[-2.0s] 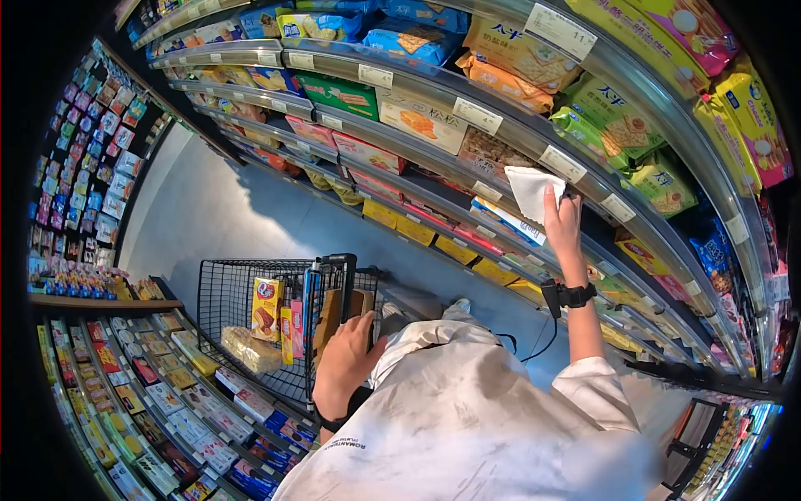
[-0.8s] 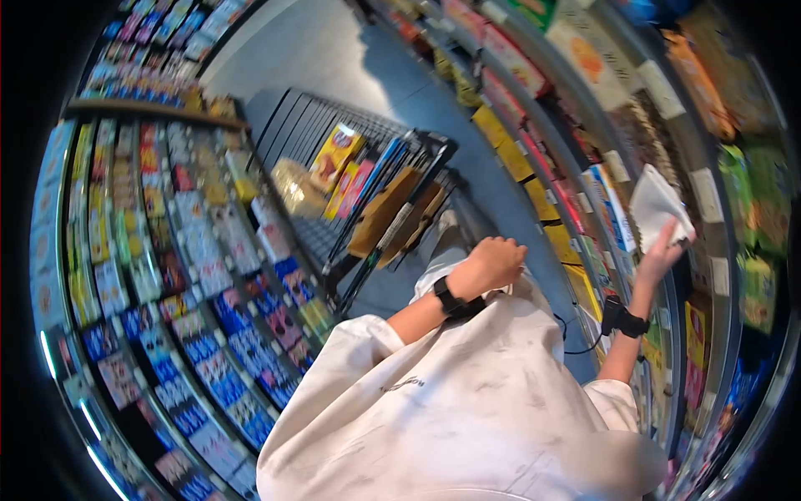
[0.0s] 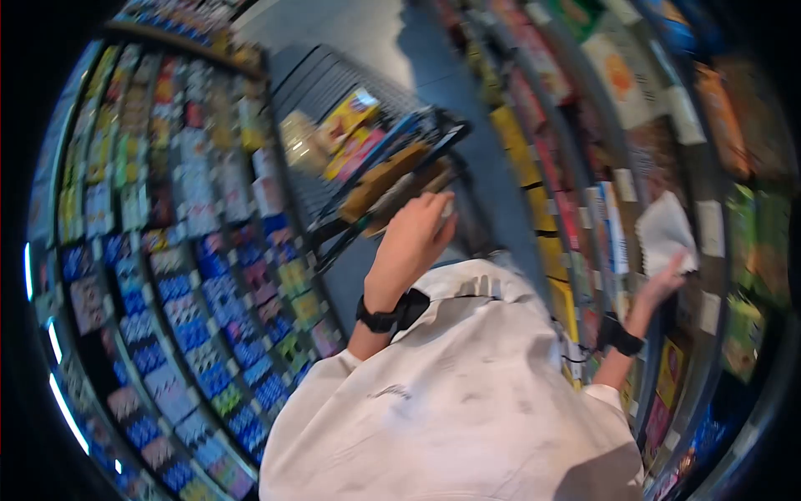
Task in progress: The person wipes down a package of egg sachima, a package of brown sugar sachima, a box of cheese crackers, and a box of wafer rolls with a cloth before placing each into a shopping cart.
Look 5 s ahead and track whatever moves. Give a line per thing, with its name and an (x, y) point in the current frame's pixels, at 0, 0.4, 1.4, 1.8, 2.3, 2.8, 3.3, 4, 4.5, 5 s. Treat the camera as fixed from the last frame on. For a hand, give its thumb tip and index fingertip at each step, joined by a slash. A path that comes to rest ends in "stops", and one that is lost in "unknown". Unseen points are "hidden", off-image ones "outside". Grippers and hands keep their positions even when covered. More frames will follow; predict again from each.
white cleaning cloth: (666, 233) (672, 243) (647, 254) (650, 282) (646, 271) (664, 274) (639, 255) (642, 264) (646, 257) (658, 261)
brown sugar sachima package: (653, 163) (653, 163) (660, 197) (666, 223) (618, 194) (558, 131) (534, 126) (552, 154) (553, 154) (563, 162)
left hand: (454, 219)/(452, 197) (627, 175)/(643, 137) (638, 170)/(643, 134) (637, 195)/(668, 149) (613, 179)/(617, 126) (517, 88)/(536, 102) (489, 105)/(522, 129) (512, 127)/(537, 152) (513, 125)/(539, 153) (524, 120)/(549, 149)
right hand: (680, 251)/(674, 251) (691, 257)/(677, 248) (658, 269)/(674, 264) (663, 306)/(673, 297) (667, 299)/(665, 279) (679, 298)/(672, 282) (660, 277)/(653, 262) (660, 286)/(653, 265) (662, 285)/(657, 258) (666, 289)/(666, 264)

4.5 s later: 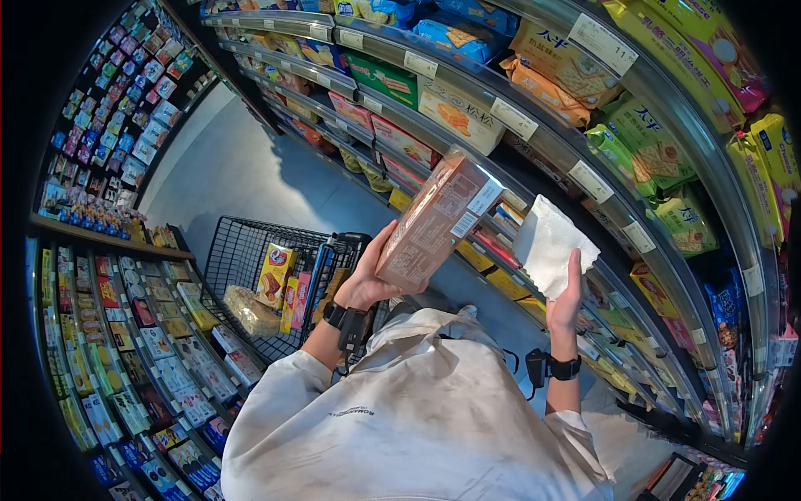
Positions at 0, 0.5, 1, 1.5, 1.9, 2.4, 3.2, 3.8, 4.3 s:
white cleaning cloth: (553, 245) (563, 241) (548, 249) (538, 249) (516, 220) (520, 219) (541, 218) (469, 250) (466, 254)
brown sugar sachima package: (438, 220) (450, 221) (453, 228) (446, 203) (464, 230) (467, 230) (474, 234) (477, 220) (484, 234)
left hand: (392, 223)/(423, 232) (397, 216)/(428, 224) (395, 209)/(402, 199) (389, 202)/(375, 185) (466, 260)/(440, 209) (472, 260)/(442, 211) (464, 258)/(432, 215) (406, 217)/(416, 210) (416, 229)/(423, 228)
right hand: (578, 256)/(565, 237) (582, 256)/(573, 236) (548, 248)/(532, 231) (542, 250)/(533, 238) (507, 248)/(506, 215) (513, 243)/(512, 213) (533, 240)/(534, 216) (463, 294)/(454, 258) (456, 298)/(448, 257)

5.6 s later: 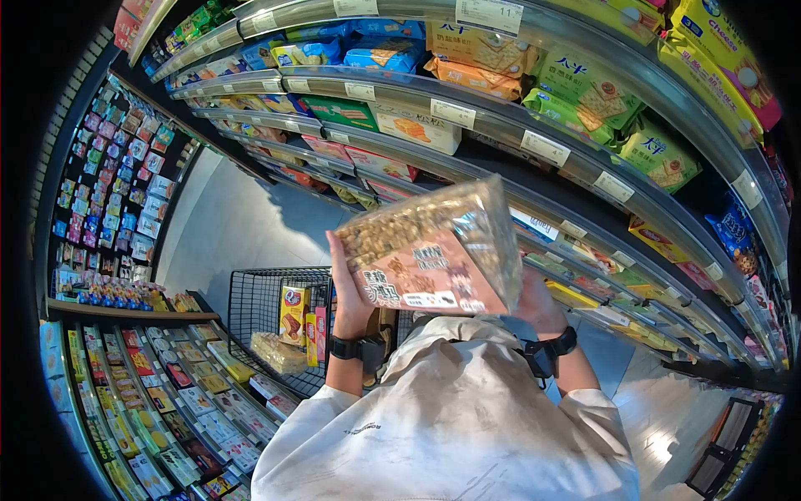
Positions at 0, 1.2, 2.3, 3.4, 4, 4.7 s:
white cleaning cloth: hidden (495, 225) (480, 257) (477, 214) (466, 225) (421, 189)
brown sugar sachima package: (429, 250) (421, 254) (436, 258) (444, 232) (439, 240) (440, 251)
left hand: (330, 235)/(372, 222) (327, 280)/(329, 215) (412, 226)/(370, 212) (465, 278)/(408, 191) (458, 278)/(425, 198) (449, 242)/(390, 182)
right hand: (511, 257)/(480, 253) (523, 239)/(501, 234) (474, 256)/(451, 258) (489, 252)/(475, 221) (476, 265)/(460, 231) (455, 275)/(490, 205)

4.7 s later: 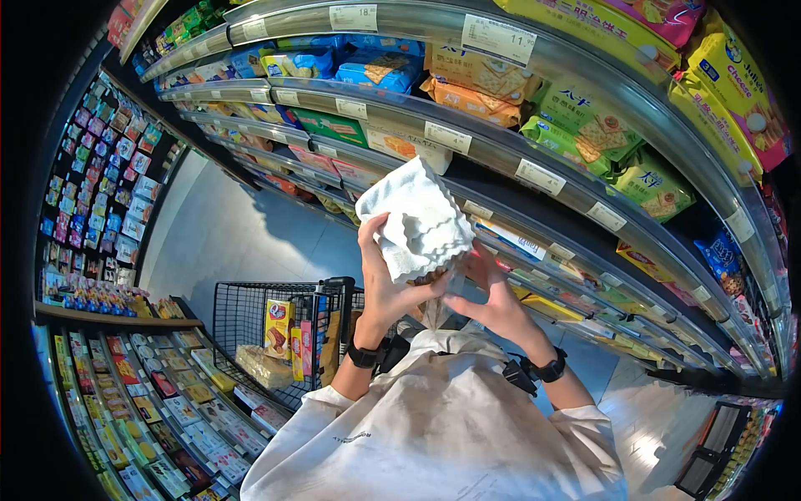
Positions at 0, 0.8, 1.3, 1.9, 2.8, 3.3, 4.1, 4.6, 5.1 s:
white cleaning cloth: (414, 220) (396, 207) (395, 212) (404, 231) (399, 230) (411, 257) (405, 261) (453, 292) (452, 288)
brown sugar sachima package: (432, 282) (449, 258) (448, 249) (454, 237) (451, 240) (462, 234) (479, 237) (489, 230) (487, 228)
left hand: (440, 274)/(383, 213) (383, 223)/(381, 230) (390, 226)/(398, 215) (402, 253)/(407, 231) (392, 230)/(407, 220) (406, 273)/(414, 255) (421, 287)/(397, 252) (463, 321)/(453, 282) (451, 312)/(444, 271)
right hand: (446, 305)/(483, 234) (469, 289)/(485, 219) (479, 270)/(472, 230) (479, 246)/(466, 224) (470, 256)/(482, 214) (486, 242)/(481, 227) (498, 250)/(489, 237) (502, 246)/(511, 234) (501, 243)/(509, 232)

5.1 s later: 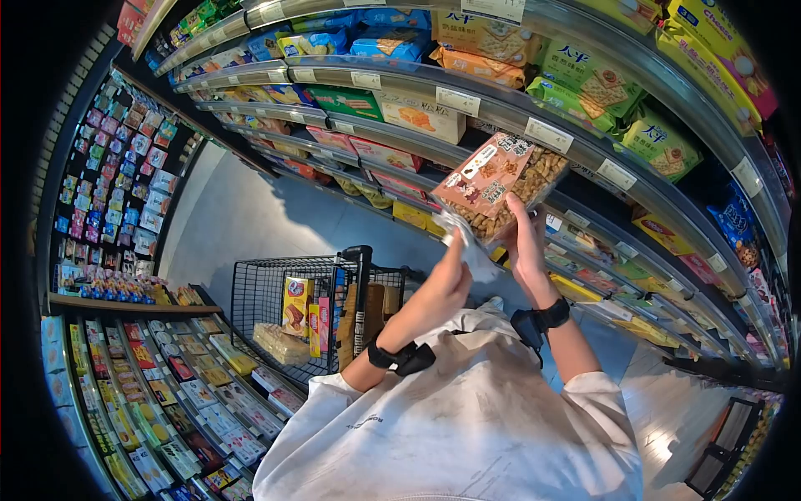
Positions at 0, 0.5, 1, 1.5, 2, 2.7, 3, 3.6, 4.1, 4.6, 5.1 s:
white cleaning cloth: (466, 243) (435, 170) (479, 237) (467, 221) (502, 235) (491, 205) (479, 217) (472, 191) (493, 177) (477, 219) hidden
brown sugar sachima package: (499, 187) (490, 194) (451, 214) (429, 208) (443, 227) (452, 239) (461, 250) (417, 195) (433, 206) (418, 210) (434, 216)
left hand: (465, 268)/(458, 226) (436, 229)/(440, 183) (435, 227)/(434, 207) (426, 223)/(416, 200) (422, 244)/(421, 214) (429, 265)/(415, 205) (437, 280)/(433, 220) (423, 227)/(387, 194) (425, 229)/(394, 201) (396, 215)/(406, 212) (383, 260)/(337, 251)
right hand: (513, 198)/(522, 193) (497, 214)/(502, 206) (497, 240)/(490, 224) (482, 232)/(480, 215) (509, 209)/(483, 201) (515, 207)/(494, 205) (514, 223)/(498, 221) (486, 217)/(476, 192) (507, 192)/(499, 198) (453, 231)/(454, 199) (463, 223)/(458, 215)

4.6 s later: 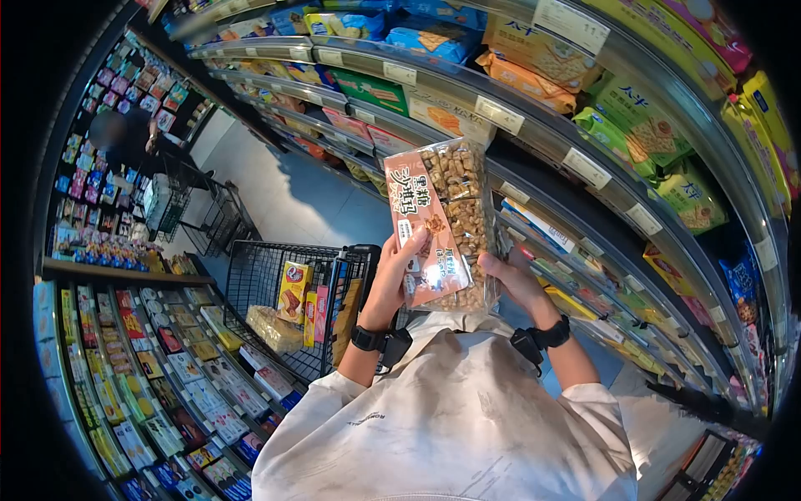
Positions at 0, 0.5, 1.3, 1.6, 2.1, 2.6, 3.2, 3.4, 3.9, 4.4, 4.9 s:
white cleaning cloth: (502, 245) hidden hidden hidden hidden hidden (555, 269) (537, 254) hidden hidden hidden
brown sugar sachima package: (442, 227) (455, 231) (474, 246) (479, 249) (491, 249) (505, 248) (508, 251) (485, 233) (476, 242) (482, 238) (442, 227)
black wire shopping cart: (303, 304) (296, 307) (301, 302) (305, 293) (321, 264) (334, 236) (346, 223) (337, 224) stops
left hand: (419, 230)/(428, 225) (392, 263)/(345, 248) (383, 271)/(355, 243) (393, 271)/(367, 242) (417, 254)/(396, 221) (430, 236)/(411, 200) (436, 229)/(415, 193) (471, 243)/(456, 203) (457, 265)/(442, 206) (475, 264)/(445, 193) (383, 219)/(421, 207)
right hand: (478, 258)/(479, 218) (485, 245)/(479, 232) (506, 261)/(501, 243) (507, 265)/(504, 246) (518, 263)/(513, 249) (531, 266)/(527, 252) (535, 271)/(537, 248) (506, 268)/(525, 223) (533, 230)/(505, 211) (521, 236)/(499, 218) (507, 238)/(484, 232)

